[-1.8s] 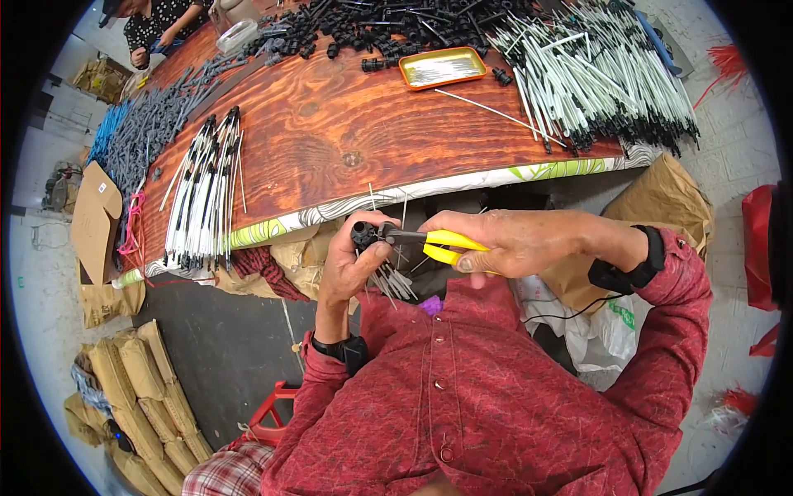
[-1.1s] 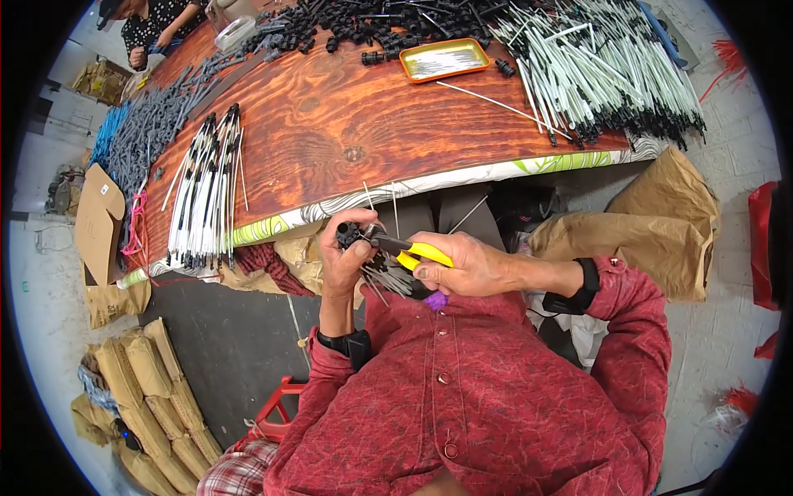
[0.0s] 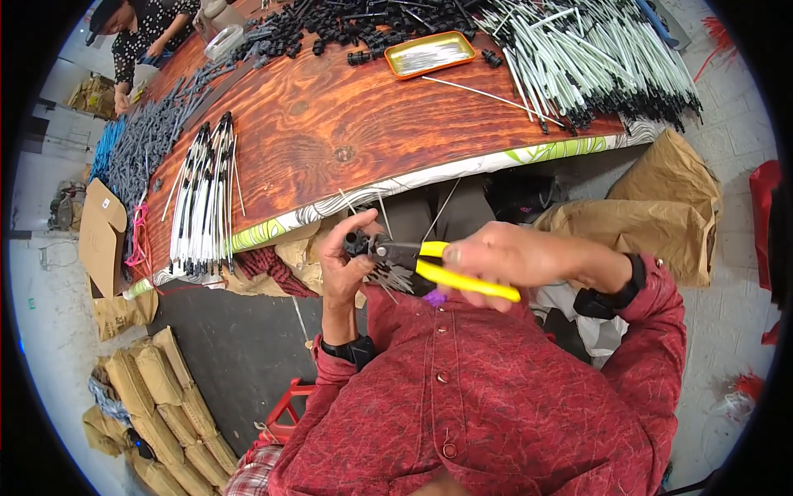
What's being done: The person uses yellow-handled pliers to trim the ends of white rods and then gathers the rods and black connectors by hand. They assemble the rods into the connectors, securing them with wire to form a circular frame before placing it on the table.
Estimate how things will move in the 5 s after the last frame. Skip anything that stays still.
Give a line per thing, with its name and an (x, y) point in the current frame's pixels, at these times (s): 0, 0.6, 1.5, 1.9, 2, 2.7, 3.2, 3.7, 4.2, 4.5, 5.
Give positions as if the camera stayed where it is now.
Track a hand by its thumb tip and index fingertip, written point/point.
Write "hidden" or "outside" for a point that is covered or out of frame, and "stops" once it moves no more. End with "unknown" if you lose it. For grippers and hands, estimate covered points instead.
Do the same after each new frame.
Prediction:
yellow-handled pliers: (436, 260) (429, 271) (439, 261) (432, 240) (438, 251) (446, 261) (442, 242) (448, 245) (446, 237) (446, 241) (451, 247)
left hand: (367, 254)/(363, 223) (359, 264)/(363, 232) (376, 252)/(372, 222) (372, 241)/(369, 216) (373, 248)/(372, 222) (359, 254)/(365, 223) (369, 252)/(377, 216) (387, 264)/(390, 230) (387, 260)/(391, 231) (389, 258)/(393, 230) (394, 269)/(397, 233)
right hand: (440, 249)/(448, 302) (434, 240)/(437, 319) (450, 232)/(452, 309) (461, 258)/(449, 256) (471, 243)/(459, 281) (465, 283)/(445, 251) (483, 265)/(446, 266) (504, 263)/(461, 273) (499, 254)/(462, 261) (503, 246)/(466, 255) (509, 252)/(459, 263)

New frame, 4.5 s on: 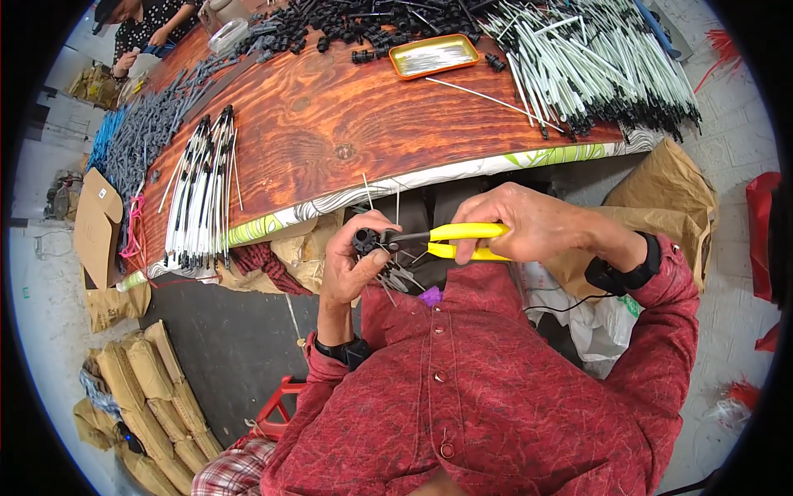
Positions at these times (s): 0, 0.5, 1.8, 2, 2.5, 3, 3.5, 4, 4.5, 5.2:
yellow-handled pliers: (444, 242) (448, 248) (439, 244) (431, 249) (424, 232) (439, 224) (436, 196) (417, 202) (461, 119) (461, 119)
white rod frame with black connectors: (388, 264) (391, 267) (385, 261) (381, 263) (375, 261) (391, 256) (373, 255) (369, 249) (277, 255) (307, 228)
left hand: (387, 256)/(391, 229) (391, 268)/(395, 232) (381, 253)/(382, 226) (374, 257)/(376, 227) (367, 248)/(367, 226) (392, 240)/(385, 219) (370, 252)/(362, 179) (358, 232)/(347, 193) (176, 262)/(173, 253) (208, 230)/(208, 223)
right hand: (500, 248)/(463, 256) (506, 255)/(455, 264) (454, 266)/(452, 253) (437, 269)/(444, 258) (431, 253)/(446, 237) (456, 239)/(467, 222) (438, 216)/(444, 226) (420, 216)/(432, 213) (489, 177)/(478, 145) (493, 206)/(448, 178)

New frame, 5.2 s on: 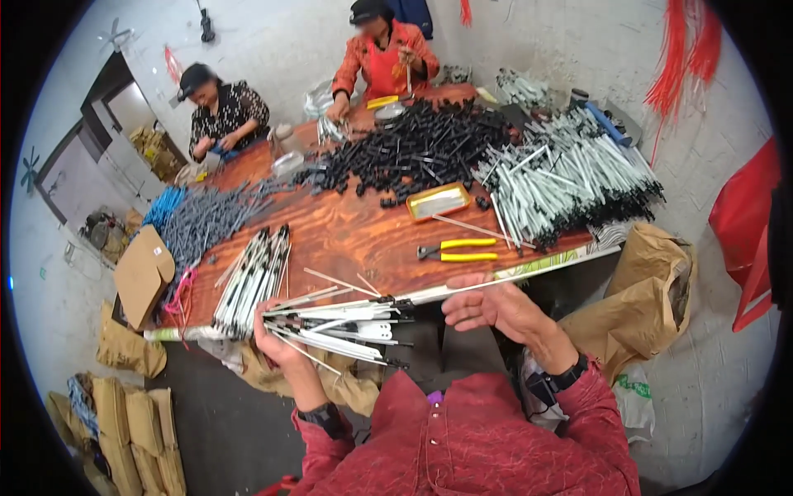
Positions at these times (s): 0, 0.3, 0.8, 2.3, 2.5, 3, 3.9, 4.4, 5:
white rod frame with black connectors: (337, 326) (355, 351) (360, 358) (415, 397) (414, 404) (417, 390) (405, 378) (397, 377) (394, 385)
left hand: (259, 308)/(260, 303) (250, 311)/(250, 303) (257, 323)/(256, 310) (365, 357)/(380, 358) (372, 372)/(394, 374) (372, 375)/(385, 388) (385, 392)/(390, 376) (395, 392)/(392, 369) (389, 400)/(396, 390)
right hand: (465, 298)/(441, 288) (450, 375)/(419, 340) (431, 336)/(403, 332) (423, 389)/(399, 351) (430, 401)/(404, 386) (423, 391)/(410, 377) (404, 389)/(400, 370) (399, 396)/(393, 364) (427, 395)/(404, 378)

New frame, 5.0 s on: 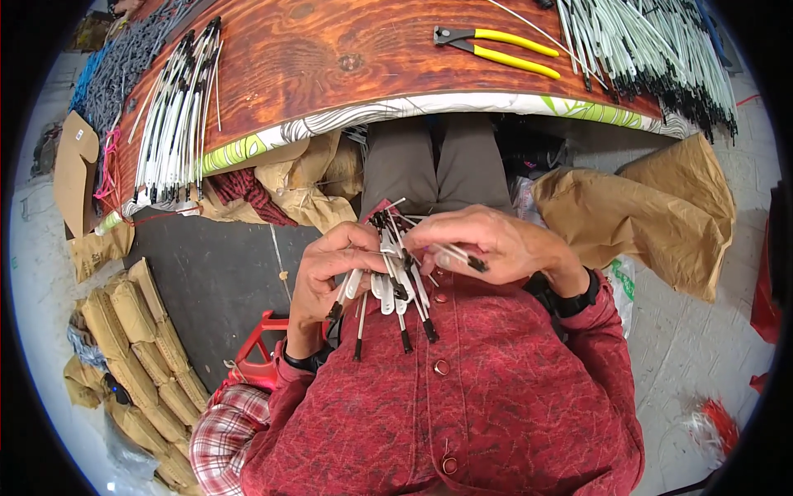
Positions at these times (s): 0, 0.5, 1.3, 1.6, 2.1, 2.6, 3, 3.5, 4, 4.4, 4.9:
white rod frame with black connectors: (389, 258) (389, 258) (384, 253) (382, 251) (383, 246) (382, 245) stops
left hand: (381, 281)/(391, 262) (380, 271)/(383, 260) (366, 265)/(376, 250) (368, 267)/(371, 254) (369, 254)/(353, 230) (358, 243)/(358, 228) (364, 261)/(365, 244) (357, 243)/(344, 222) (353, 241)/(343, 233) (365, 251)/(351, 242) (349, 243)/(344, 237)
right hand: (438, 278)/(405, 249) (398, 259)/(397, 241) (393, 245)/(389, 236) (392, 263)/(386, 247) (386, 254)/(393, 245) (386, 243)/(385, 234) (391, 245)/(391, 232) (389, 240)/(391, 229) (382, 246)/(386, 234) (384, 237)/(392, 227) (377, 235)/(386, 226)

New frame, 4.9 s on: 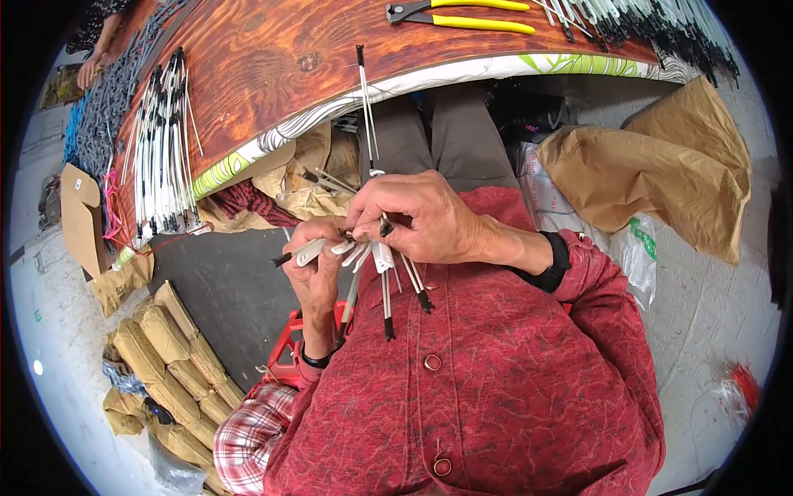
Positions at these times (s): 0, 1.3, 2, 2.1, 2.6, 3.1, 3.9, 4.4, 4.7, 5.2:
left hand: (338, 244)/(336, 237) (363, 253)/(355, 238) (353, 267)/(345, 255) (358, 272)/(350, 260) (369, 297)/(365, 282) (367, 301)/(361, 289) (356, 297)/(346, 286) (343, 293)/(331, 280) (334, 296)/(324, 282) (322, 285)/(312, 270)
right hand: (363, 231)/(371, 221) (371, 205)/(386, 203) (407, 216)/(398, 204) (424, 231)/(405, 220) (421, 212)/(384, 211) (399, 209)/(372, 210) (441, 201)/(429, 185) (455, 211)/(440, 206) (458, 218)/(433, 212) (459, 219)/(434, 207)

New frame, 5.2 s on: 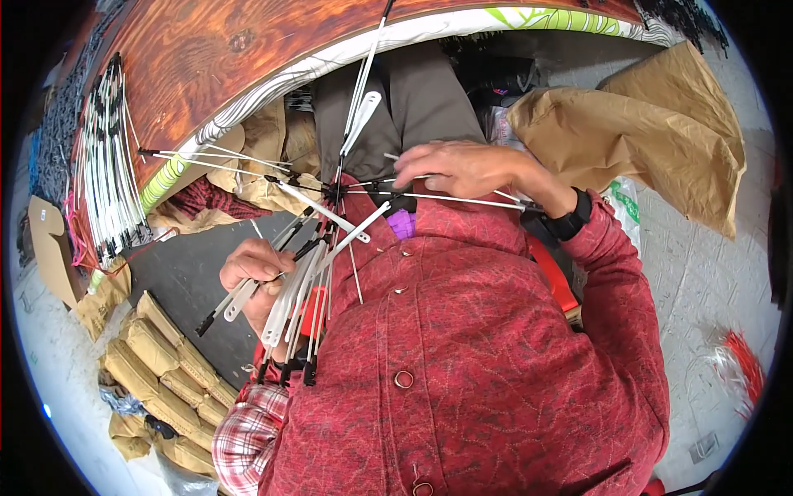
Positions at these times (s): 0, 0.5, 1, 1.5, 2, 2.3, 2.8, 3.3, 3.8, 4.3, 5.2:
white rod frame with black connectors: (331, 213) (327, 215) (323, 216) (317, 222) (329, 228) (333, 231) (350, 217) (349, 209) (352, 215) (348, 215) (346, 209)
left hand: (281, 288)/(269, 272) (269, 287)/(261, 272) (273, 287)/(264, 268) (274, 283)/(267, 263) (298, 289)/(286, 273) (309, 281)/(295, 267) (324, 225)/(311, 212) (322, 262)/(309, 250) (338, 271)/(325, 261) (346, 272)/(335, 255) (347, 239)/(328, 206)
right hand: (427, 196)/(398, 185) (425, 204)/(396, 197) (409, 170)/(416, 155) (434, 97)/(453, 89) (339, 221)/(347, 211) (300, 155)/(289, 180) (334, 142)/(313, 143) (396, 180)/(376, 193) (351, 197)/(323, 193) (339, 227)/(327, 222) (342, 247)/(334, 215)

